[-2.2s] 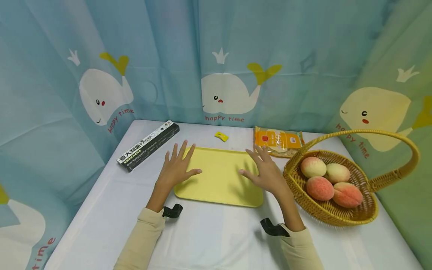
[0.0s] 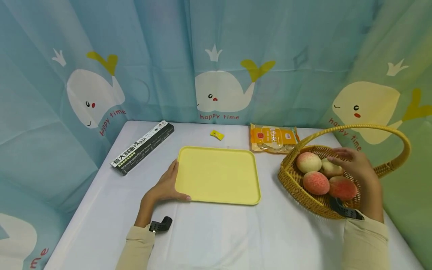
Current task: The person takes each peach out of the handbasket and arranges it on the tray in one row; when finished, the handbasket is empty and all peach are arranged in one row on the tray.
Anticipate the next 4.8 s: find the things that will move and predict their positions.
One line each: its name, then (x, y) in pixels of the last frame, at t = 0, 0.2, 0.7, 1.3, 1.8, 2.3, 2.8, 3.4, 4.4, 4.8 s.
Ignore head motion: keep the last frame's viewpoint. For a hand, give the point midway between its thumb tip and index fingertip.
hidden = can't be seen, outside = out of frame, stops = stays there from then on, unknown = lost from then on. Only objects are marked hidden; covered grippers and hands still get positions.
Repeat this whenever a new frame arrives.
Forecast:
pink and cream peach: (331, 167) (331, 167) (331, 167) (331, 166) (332, 166) (331, 166) (334, 163) (340, 155) (340, 161) (339, 159)
right hand: (339, 154) (341, 157) (342, 162) (337, 163) (337, 164) (337, 164) (341, 161) (343, 154) (341, 157) (345, 154)

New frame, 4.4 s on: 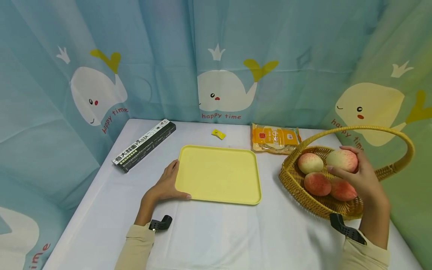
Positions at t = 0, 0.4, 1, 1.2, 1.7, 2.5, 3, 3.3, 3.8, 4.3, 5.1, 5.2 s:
pink and cream peach: (342, 162) (341, 161) (340, 159) (336, 160) (323, 165) (277, 169) (254, 166) (242, 164) (226, 163) (213, 158) (193, 155) (192, 155)
right hand: (343, 158) (347, 155) (347, 154) (343, 156) (327, 164) (282, 168) (259, 165) (247, 163) (232, 162) (220, 157) (198, 154) (197, 154)

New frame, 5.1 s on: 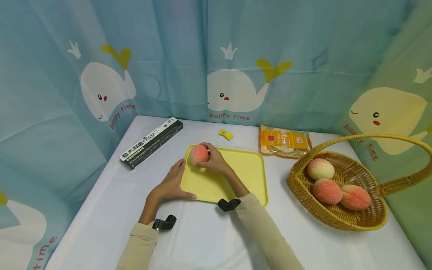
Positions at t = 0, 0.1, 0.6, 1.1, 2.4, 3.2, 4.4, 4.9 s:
right hand: (205, 154) (204, 154) (203, 154) (203, 154) (210, 151) (231, 146) (306, 171) (334, 168)

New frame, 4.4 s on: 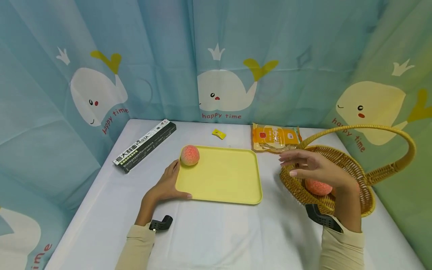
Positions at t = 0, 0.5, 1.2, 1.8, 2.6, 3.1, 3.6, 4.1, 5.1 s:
pink and cream peach: (311, 163) (311, 163) (311, 163) (311, 163) (311, 163) (310, 163) (310, 163) (312, 161) (317, 155)
right hand: (295, 165) (322, 160) (329, 148) (324, 152) (318, 158) (317, 160) (317, 160) (318, 158) (324, 153)

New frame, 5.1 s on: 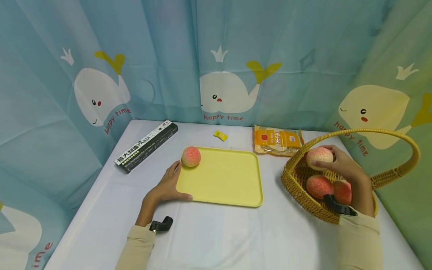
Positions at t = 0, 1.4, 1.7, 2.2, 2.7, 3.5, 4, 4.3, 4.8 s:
pink and cream peach: (319, 158) (312, 176) (301, 181) (283, 179) (268, 171) (251, 164) (242, 161) (233, 162) (220, 161)
right hand: (326, 156) (316, 175) (305, 179) (285, 178) (270, 170) (256, 162) (246, 159) (239, 160) (225, 159)

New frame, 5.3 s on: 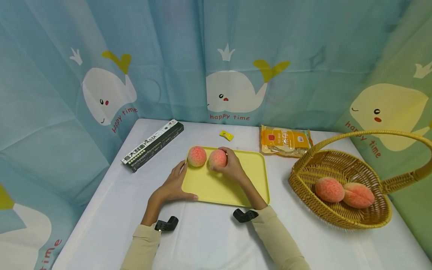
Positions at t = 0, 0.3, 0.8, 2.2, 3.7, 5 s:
right hand: (224, 158) (222, 156) (225, 157) (225, 157) (240, 149) (304, 164)

